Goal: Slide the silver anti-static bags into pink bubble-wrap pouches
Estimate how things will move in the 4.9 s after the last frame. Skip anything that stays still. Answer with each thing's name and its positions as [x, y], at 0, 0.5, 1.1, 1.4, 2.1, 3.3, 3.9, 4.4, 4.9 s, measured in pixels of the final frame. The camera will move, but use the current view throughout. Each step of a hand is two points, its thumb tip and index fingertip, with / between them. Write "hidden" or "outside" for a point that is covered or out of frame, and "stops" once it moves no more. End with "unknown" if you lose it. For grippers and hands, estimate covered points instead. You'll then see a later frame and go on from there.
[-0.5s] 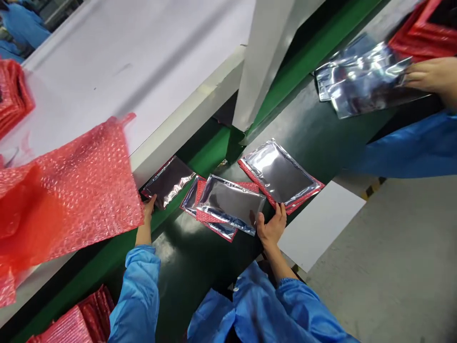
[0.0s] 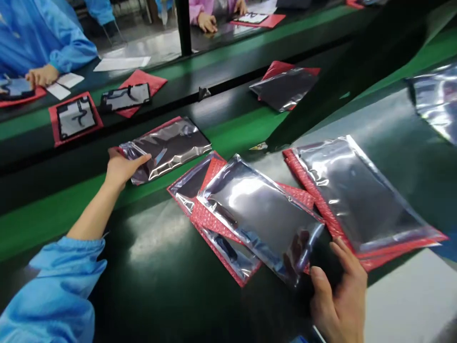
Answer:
silver anti-static bag: [169, 149] [158, 150] [148, 311] [155, 304] [250, 300] [285, 299] [276, 295] [281, 341] outside
pink bubble-wrap pouch: [161, 128] [164, 168] outside [119, 283] [141, 288] [124, 306] [125, 321] [128, 322] [137, 331]
left hand: [147, 157]/[121, 153] [143, 146]/[135, 152] [100, 330]/[96, 313] [97, 297]/[105, 276] [150, 290]/[151, 267] outside/[20, 327] outside/[147, 341] outside outside/[170, 331]
right hand: [310, 268]/[330, 241] [295, 262]/[300, 239] [208, 286]/[195, 287] [203, 325]/[207, 305] [301, 320]/[287, 290] [325, 303]/[313, 287] [318, 304]/[307, 304] unknown

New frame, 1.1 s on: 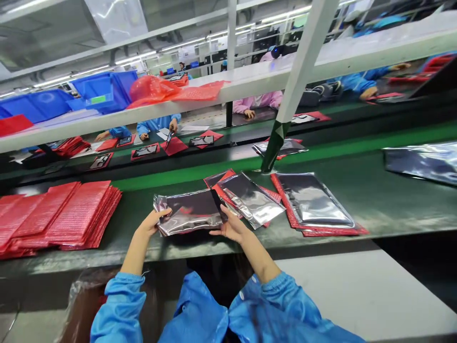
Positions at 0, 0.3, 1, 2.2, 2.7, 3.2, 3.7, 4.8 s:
silver anti-static bag: [189, 212] [190, 217] [238, 232] [261, 244] [258, 247] [251, 257] [242, 268] [221, 236]
pink bubble-wrap pouch: [187, 227] [181, 198] [184, 215] [177, 213] [176, 220] [178, 219] [182, 220] [173, 214]
left hand: [171, 210]/[168, 210] [172, 200]/[171, 203] [188, 216]/[190, 210] [151, 192]/[153, 195] [183, 247]/[181, 237] [185, 241]/[180, 244] [193, 233]/[193, 234] [182, 235]/[184, 234]
right hand: [217, 205]/[211, 211] [211, 230]/[214, 229] [261, 238]/[261, 235] [282, 244]/[282, 245] [283, 254]/[279, 259] unknown

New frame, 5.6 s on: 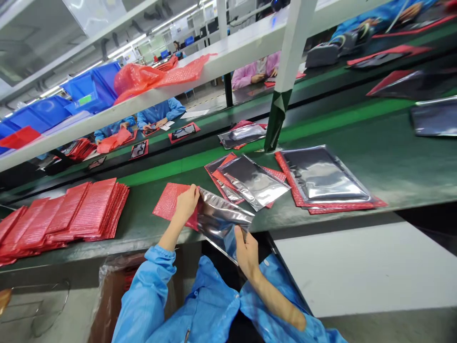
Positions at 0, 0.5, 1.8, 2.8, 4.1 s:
silver anti-static bag: [221, 222] [218, 224] [229, 295] outside hidden
pink bubble-wrap pouch: [175, 203] [180, 199] [209, 223] [240, 272] [162, 206]
left hand: [197, 191]/[197, 193] [203, 193]/[203, 195] [194, 258]/[190, 255] [213, 335]/[211, 342] [139, 196]/[138, 199]
right hand: [236, 227]/[232, 237] [232, 225]/[227, 228] [235, 251]/[237, 240] outside [180, 213]/[184, 202]

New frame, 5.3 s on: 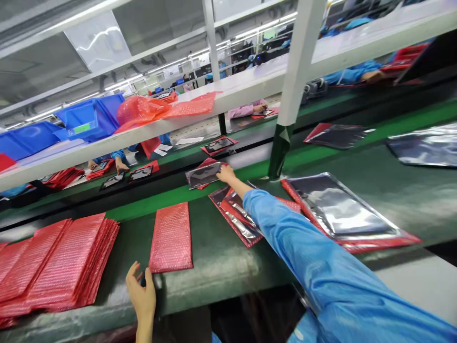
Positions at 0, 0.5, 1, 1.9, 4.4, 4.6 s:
silver anti-static bag: [205, 174] [205, 190] [206, 224] [240, 259] [317, 316] [300, 305]
pink bubble-wrap pouch: [208, 163] [202, 180] [192, 213] [222, 285] [241, 235] [243, 240]
left hand: [149, 270]/[139, 265] [148, 271]/[142, 263] [191, 244]/[206, 242] [199, 253]/[204, 248] [223, 253]/[228, 251] [228, 261]/[235, 254]

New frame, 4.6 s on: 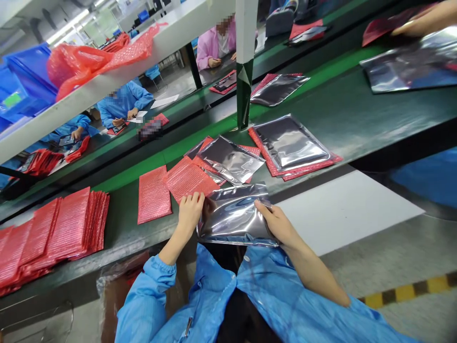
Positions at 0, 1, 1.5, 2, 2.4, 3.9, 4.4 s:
silver anti-static bag: [236, 215] [223, 198] [218, 241] [227, 254] [227, 252] hidden hidden
pink bubble-wrap pouch: [189, 181] [180, 184] [188, 186] [205, 194] [207, 195] [190, 249] [152, 195]
left hand: [200, 203]/[205, 197] [185, 214]/[187, 212] [183, 210]/[189, 212] [194, 226]/[189, 223] [194, 231]/[194, 232] [136, 248]/[139, 253] [135, 217]/[135, 219]
right hand: [254, 201]/[253, 211] [244, 197]/[238, 200] [251, 231]/[232, 211] unknown

